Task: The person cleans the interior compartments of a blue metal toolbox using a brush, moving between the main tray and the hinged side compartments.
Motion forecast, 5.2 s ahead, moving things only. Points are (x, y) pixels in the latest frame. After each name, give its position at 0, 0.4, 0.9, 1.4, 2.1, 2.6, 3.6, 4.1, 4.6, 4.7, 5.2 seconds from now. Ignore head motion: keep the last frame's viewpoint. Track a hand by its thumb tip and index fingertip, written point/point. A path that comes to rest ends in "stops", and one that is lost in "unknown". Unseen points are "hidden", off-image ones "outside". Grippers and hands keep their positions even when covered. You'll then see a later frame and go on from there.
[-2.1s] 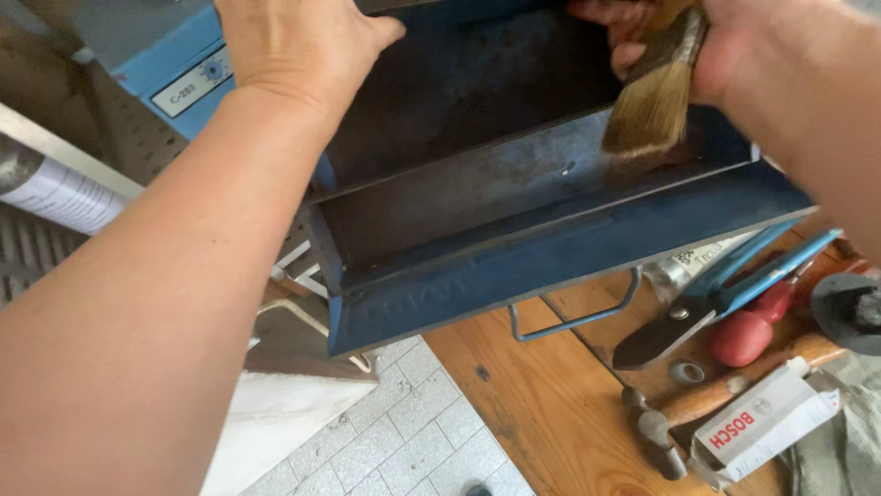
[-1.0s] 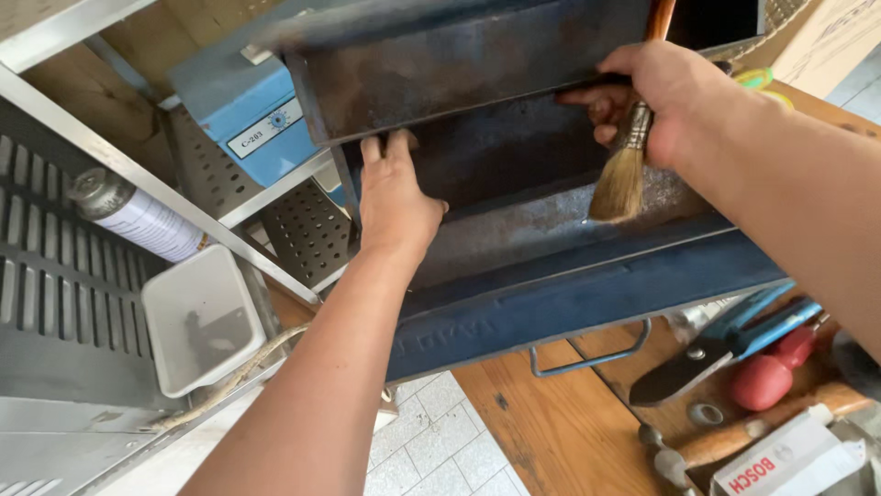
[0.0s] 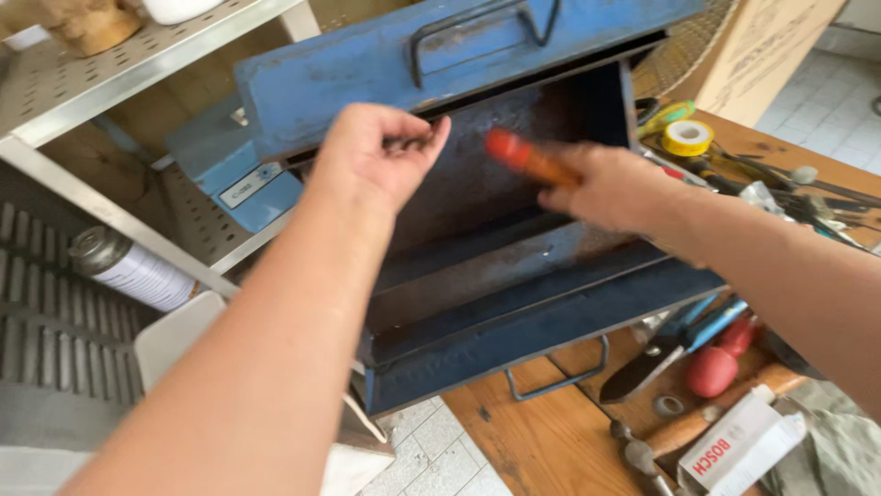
blue metal toolbox: (482, 207) (483, 187) (469, 193) (436, 203) (447, 214) (472, 214) (469, 229) (470, 211) stops
red-tipped paintbrush: (557, 171) (571, 210) (565, 201) (504, 196) (493, 174) (552, 133) (432, 190) (467, 155) (458, 154) (458, 150) (470, 148)
left hand: (411, 113)/(412, 100) (333, 54)/(399, 102) (381, 126)/(384, 110) (368, 133)/(370, 147) (348, 136)/(351, 151) (354, 190)/(355, 159) (348, 200)/(345, 155) (333, 179)/(341, 152) (328, 157)/(328, 149) (338, 149)/(322, 152) (354, 135)/(256, 110)
right hand: (542, 197)/(552, 127) (550, 235)/(563, 215) (554, 214)/(558, 185) (489, 222)/(510, 204) (485, 186)/(478, 133) (526, 133)/(542, 118) (441, 201)/(439, 180) (457, 174)/(463, 147) (451, 166)/(448, 146) (448, 168)/(450, 140) (454, 160)/(469, 120)

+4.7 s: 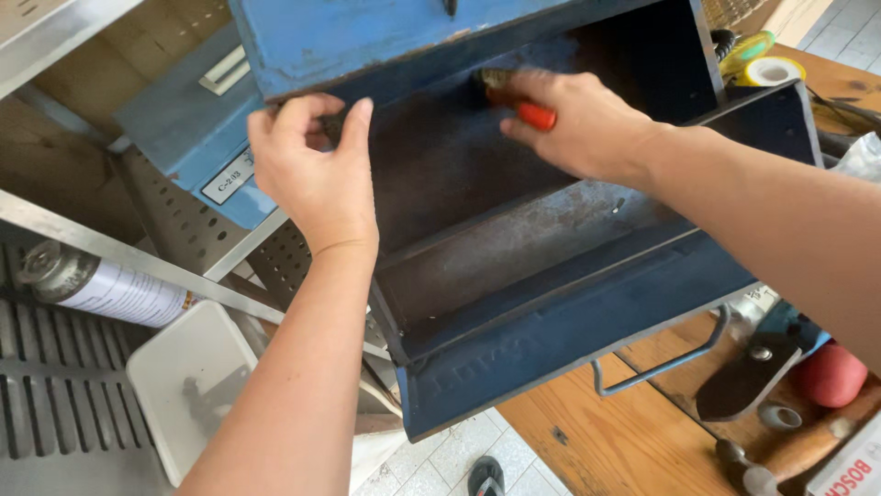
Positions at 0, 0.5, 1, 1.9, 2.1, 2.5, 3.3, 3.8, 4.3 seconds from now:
blue metal toolbox: (523, 179) (525, 180) (519, 176) (527, 212) (527, 202) (518, 223) (526, 220) (539, 168) (534, 181)
red-tipped paintbrush: (512, 99) (528, 95) (528, 97) (457, 142) (471, 153) (415, 152) (432, 172) (637, 67) (582, 76)
left hand: (352, 108)/(332, 113) (372, 85)/(231, 56) (367, 85)/(328, 79) (367, 90)/(315, 64) (363, 95)/(312, 70) (369, 100)/(315, 75) (382, 100)/(322, 75) (379, 95)/(318, 71) (379, 103)/(315, 78)
right hand: (502, 125)/(498, 86) (511, 113)/(524, 54) (512, 119)/(526, 78) (467, 173)/(459, 132) (483, 181)/(459, 148) (432, 180)/(394, 136) (453, 190)/(421, 152) (616, 96)/(623, 53) (557, 106)/(565, 92)

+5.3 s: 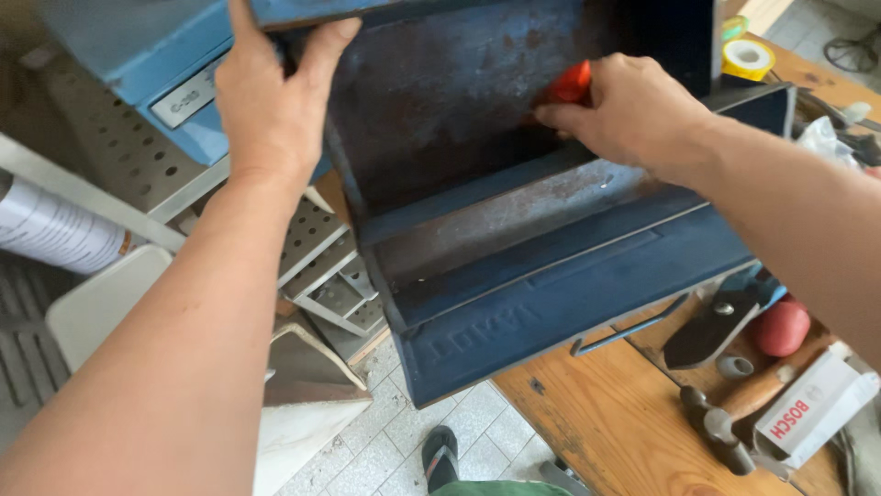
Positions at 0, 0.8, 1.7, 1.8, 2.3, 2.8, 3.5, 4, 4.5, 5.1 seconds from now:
blue metal toolbox: (530, 152) (531, 154) (539, 131) (533, 135) (532, 132) (524, 147) (519, 152) (509, 166) (527, 194) (528, 199)
red-tipped paintbrush: (562, 94) (555, 88) (699, 4) (650, 31) (644, 6) (513, 62) (513, 86) (480, 88) (440, 132) (438, 147)
left hand: (355, 20)/outside (355, 21)/outside (350, 13)/outside (348, 16)/outside (343, 10)/outside (336, 28)/outside (351, 31)/(281, 15) (354, 39)/(278, 9) (347, 29)/outside (348, 22)/outside
right hand: (554, 112)/(591, 118) (554, 103)/(570, 103) (663, 5)/outside (616, 35)/(652, 24) (627, 19)/(656, 16) (497, 83)/(495, 62) (499, 93)/(497, 86) (465, 114)/(463, 98) (452, 154)/(437, 114) (439, 164)/(425, 132)

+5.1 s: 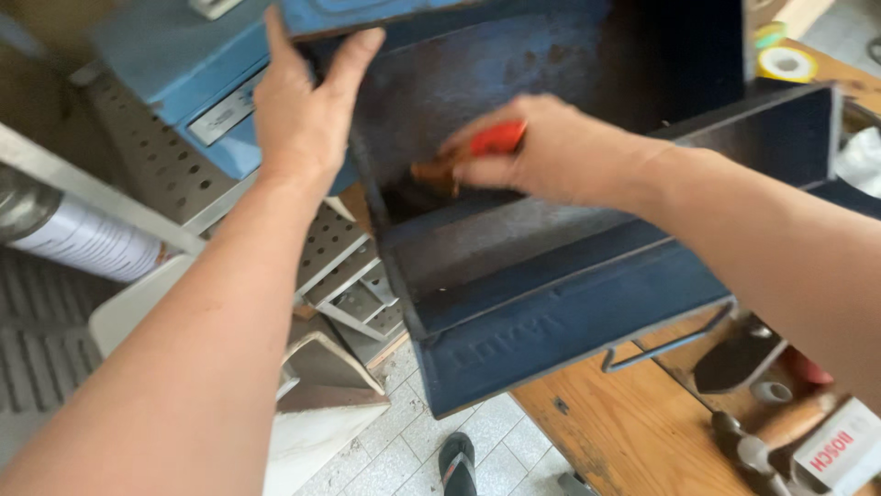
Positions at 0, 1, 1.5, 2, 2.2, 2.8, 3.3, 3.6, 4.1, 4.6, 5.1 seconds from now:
blue metal toolbox: (551, 207) (554, 159) (550, 157) (557, 154) (560, 150) (539, 185) (535, 194) (541, 195) (552, 219) (547, 214) (568, 177)
red-tipped paintbrush: (461, 157) (608, 57) (571, 76) (579, 96) (670, 93) (525, 122) (487, 119) (488, 109) (439, 139) (428, 132) (444, 146)
left hand: (373, 39)/outside (390, 48)/(301, 1) (391, 50)/(312, 9) (395, 52)/(309, 2) (386, 56)/(294, 7) (384, 65)/(304, 28) (380, 59)/(333, 55) (377, 62)/(331, 51) (378, 62)/(333, 52) (386, 85)/(345, 73) (405, 102)/(346, 75)
right hand: (463, 174)/(448, 142) (563, 62)/(592, 40) (554, 100)/(564, 80) (567, 121)/(583, 125) (644, 104)/(676, 61) (504, 151)/(525, 153) (466, 145)/(487, 137) (476, 126)/(500, 131) (427, 164)/(458, 163) (399, 151)/(412, 149) (420, 179)/(436, 181)

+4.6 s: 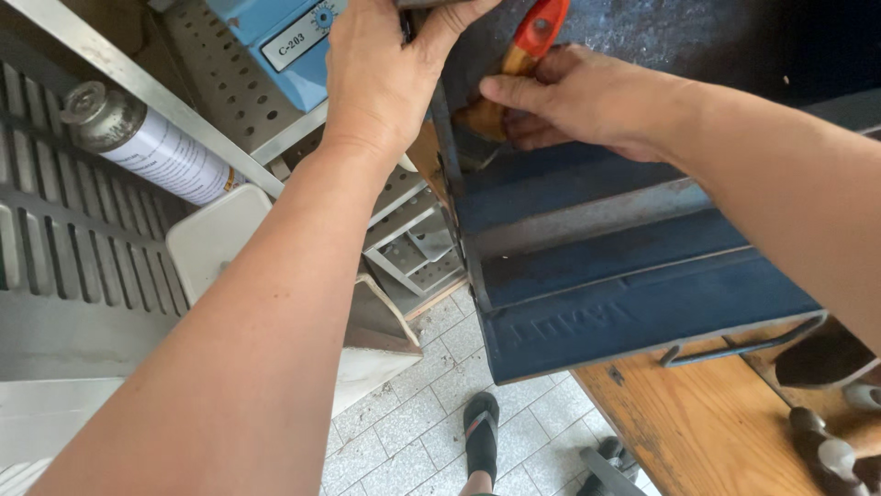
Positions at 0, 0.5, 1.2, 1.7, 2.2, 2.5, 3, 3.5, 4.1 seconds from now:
blue metal toolbox: (640, 172) (677, 129) (711, 129) (706, 129) (705, 117) (737, 140) (702, 105) (713, 97) (771, 87)
red-tipped paintbrush: (512, 72) (525, 91) (565, 106) (565, 111) (566, 95) (615, 97) (741, 139) (743, 143) (745, 150)
left hand: (487, 2)/outside (507, 24)/outside (505, 53)/outside (510, 54)/outside (507, 56)/outside (518, 54)/outside (557, 24)/outside outside outside
right hand: (481, 88)/(488, 92) (496, 124)/(508, 131) (542, 101)/(532, 113) (547, 110)/(557, 99) (537, 96)/(542, 95) (607, 79)/(596, 78) (763, 121)/(787, 156) (794, 105)/(792, 124) (822, 136)/(809, 137)

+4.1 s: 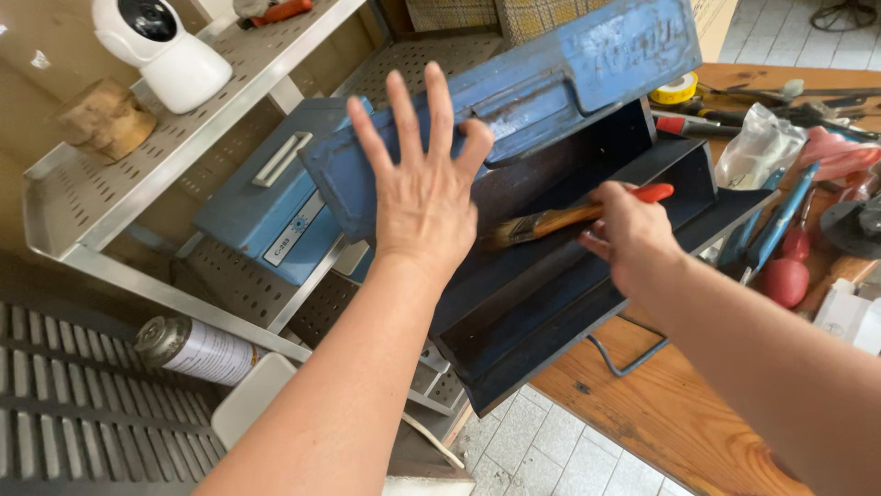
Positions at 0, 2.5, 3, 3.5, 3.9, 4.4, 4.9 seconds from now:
blue metal toolbox: (544, 193) (434, 258) (419, 273) (442, 234) (445, 230) (431, 219) (438, 207)
red-tipped paintbrush: (571, 216) hidden (464, 285) (475, 327) (487, 327) (489, 312) (517, 296)
left hand: (443, 194)/(468, 123) (373, 355)/(299, 300) (369, 319)/(377, 324) (370, 320)/(388, 336) (354, 320)/(384, 336) (404, 325)/(393, 304) (386, 270)/(358, 239)

